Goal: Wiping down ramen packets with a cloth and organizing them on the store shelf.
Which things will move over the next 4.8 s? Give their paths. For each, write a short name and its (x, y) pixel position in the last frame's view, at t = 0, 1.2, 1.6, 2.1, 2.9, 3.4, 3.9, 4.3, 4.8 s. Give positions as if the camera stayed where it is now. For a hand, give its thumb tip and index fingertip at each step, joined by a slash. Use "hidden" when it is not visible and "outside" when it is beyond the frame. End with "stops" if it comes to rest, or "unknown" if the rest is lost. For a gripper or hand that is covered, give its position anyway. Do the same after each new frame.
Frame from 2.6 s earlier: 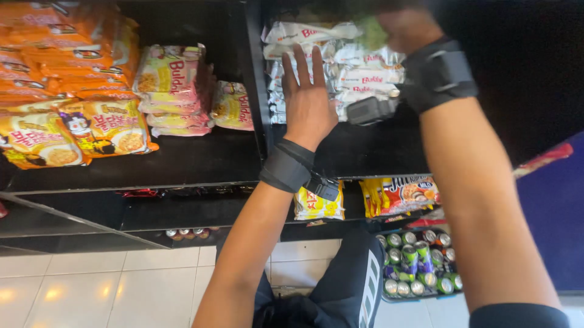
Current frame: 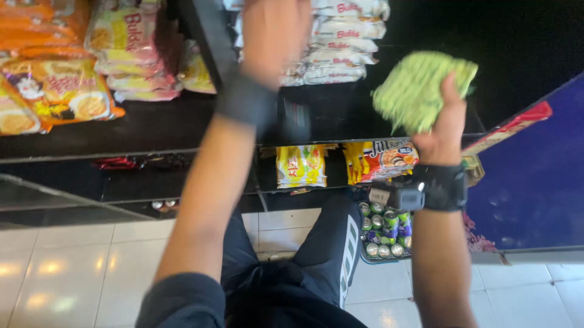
green cleaning cloth: (420, 89) (210, 75) (167, 174) (235, 241) (331, 204) (319, 244) (324, 235) (324, 223) (245, 216)
pink Buldak ramen packet: (196, 69) (192, 50) (103, 146) (197, 222) (256, 244) (262, 244) (266, 238) (246, 237) (227, 244)
left hand: (316, 24)/(311, 9) (166, 139)/(164, 119) (158, 166)/(175, 160) (218, 228)/(228, 203) (258, 269)/(261, 229) (240, 243)/(242, 224) (208, 234)/(221, 233) (254, 241)/(255, 218) (252, 250)/(246, 216)
right hand: (453, 74)/(428, 60) (205, 79)/(213, 74) (186, 185)/(166, 154) (237, 254)/(233, 234) (331, 214)/(332, 198) (296, 256)/(312, 224) (301, 249)/(310, 216) (311, 233)/(318, 215) (239, 256)/(238, 223)

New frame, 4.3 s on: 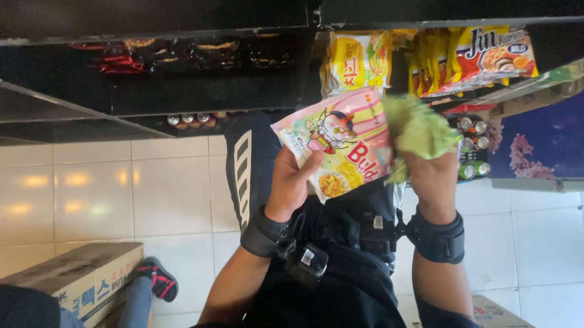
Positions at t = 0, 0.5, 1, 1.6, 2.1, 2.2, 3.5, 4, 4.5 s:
green cleaning cloth: (420, 130) (322, 119) (405, 84) (373, 112) (334, 124) (364, 99) (304, 180) (320, 171) (398, 109)
pink Buldak ramen packet: (336, 144) (309, 156) (322, 155) (326, 168) (304, 131) (314, 138) (308, 94) (292, 96) (300, 116)
left hand: (323, 158)/(318, 130) (322, 169)/(308, 128) (312, 171)/(300, 125) (309, 173)/(312, 143) (305, 151)/(306, 124) (301, 151)/(301, 125) (262, 111)/(300, 95) (251, 114)/(277, 92) (258, 131)/(266, 98)
right hand: (398, 144)/(410, 119) (318, 174)/(311, 130) (398, 104)/(390, 78) (384, 106)/(388, 93) (334, 150)/(336, 112) (349, 133)/(354, 105) (328, 200)/(315, 187) (348, 205)/(329, 186) (400, 123)/(387, 89)

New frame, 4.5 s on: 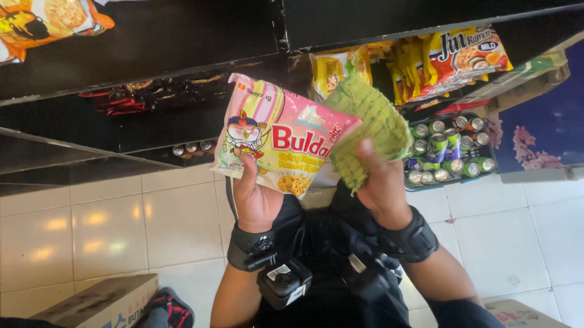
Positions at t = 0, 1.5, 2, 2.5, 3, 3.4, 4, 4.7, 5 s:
green cleaning cloth: (370, 126) (348, 144) (313, 152) (304, 168) (301, 159) (313, 146) (314, 150) (317, 182) (344, 132)
pink Buldak ramen packet: (283, 138) (269, 138) (271, 135) (283, 140) (278, 161) (293, 174) (297, 177) (290, 137) (297, 168)
left hand: (244, 156)/(252, 125) (252, 155)/(265, 129) (257, 158)/(295, 132) (311, 198)/(296, 134) (318, 201)/(315, 161) (274, 179)/(297, 143) (237, 161)/(298, 142) (290, 164)/(297, 139) (299, 200)/(287, 156)
right hand: (371, 138)/(359, 109) (349, 153)/(348, 131) (313, 190)/(302, 154) (316, 192)/(304, 165) (307, 193)/(296, 162) (320, 162)/(315, 118) (313, 177)/(320, 145) (321, 200)/(322, 175) (346, 139)/(327, 118)

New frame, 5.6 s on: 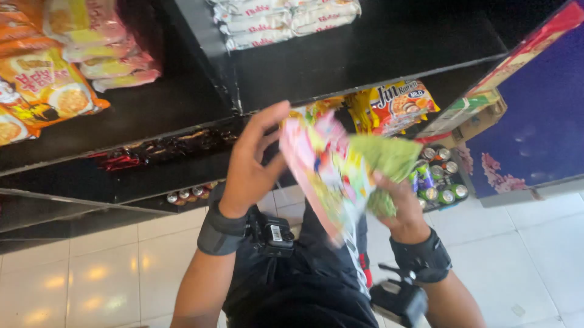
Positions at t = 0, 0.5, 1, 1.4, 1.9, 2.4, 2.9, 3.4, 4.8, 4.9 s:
green cleaning cloth: (385, 164) (422, 100) outside outside outside outside outside outside (367, 55) (350, 67)
pink Buldak ramen packet: (327, 173) (360, 65) outside outside outside outside outside outside hidden hidden
left hand: (301, 172)/(297, 122) (310, 89)/(310, 68) outside outside outside outside outside outside (152, 235)/(148, 231) (151, 227)/(148, 224)
right hand: (367, 180)/(357, 154) (393, 108)/(402, 71) outside outside outside outside outside outside (393, 37)/(368, 25) (377, 55)/(352, 41)

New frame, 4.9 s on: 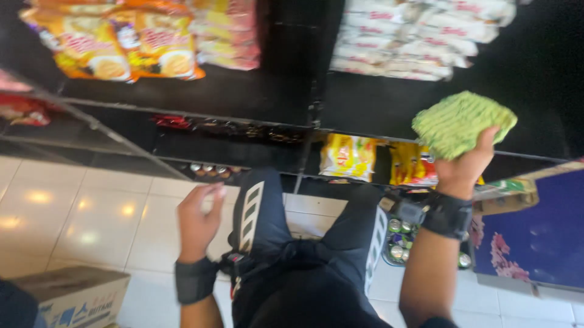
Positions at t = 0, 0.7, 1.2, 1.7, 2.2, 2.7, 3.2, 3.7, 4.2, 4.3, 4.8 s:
green cleaning cloth: (461, 124) (392, 133) (391, 128) (386, 128) (309, 179) (239, 213) (239, 196) (372, 206) (412, 184) (408, 175) (359, 147)
pink Buldak ramen packet: hidden outside (248, 8) (245, 10) (279, 154) (229, 144) (221, 135) (328, 192) (342, 172) (343, 176) (325, 174)
left hand: (222, 193)/(219, 188) (272, 27)/(252, 4) (255, 13)/outside (244, 25)/outside (226, 167)/(264, 141) (204, 174)/(269, 158) (193, 156)/(245, 133) (248, 181)/(315, 157) (310, 177)/(325, 160) (311, 179)/(328, 165) (307, 189)/(320, 174)
right hand: (498, 126)/(475, 101) (421, 137)/(407, 117) (414, 129)/(399, 114) (412, 125)/(394, 111) (317, 197)/(316, 163) (256, 242)/(240, 219) (256, 225)/(245, 203) (364, 216)/(379, 175) (391, 192)/(401, 173) (374, 192)/(397, 163) (345, 186)/(365, 139)

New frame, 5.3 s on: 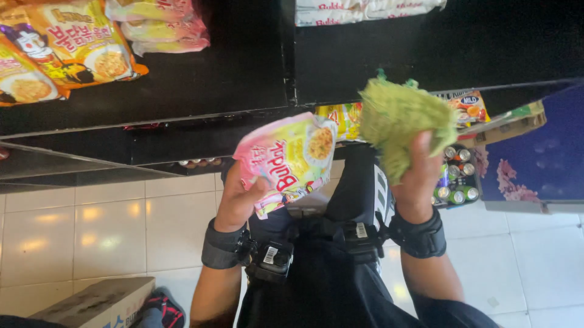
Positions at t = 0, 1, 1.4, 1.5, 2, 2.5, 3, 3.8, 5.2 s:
green cleaning cloth: (406, 120) (376, 147) (391, 135) (402, 121) (313, 154) (368, 98) (362, 119) (380, 108) (294, 197)
pink Buldak ramen packet: (287, 162) (307, 157) (319, 165) (317, 162) (334, 124) (326, 150) (318, 171) (295, 159) (254, 135)
left hand: (266, 181)/(270, 145) (287, 161)/(278, 152) (294, 167)/(301, 151) (294, 158)/(299, 148) (323, 174)/(316, 121) (316, 178)/(297, 116) (308, 185)/(310, 148) (290, 179)/(286, 146) (212, 149)/(247, 121)
right hand: (421, 139)/(411, 108) (361, 147)/(365, 138) (384, 130)/(386, 116) (409, 123)/(411, 103) (317, 183)/(313, 149) (358, 130)/(355, 100) (362, 122)/(362, 105) (394, 121)/(400, 101) (317, 210)/(302, 200)

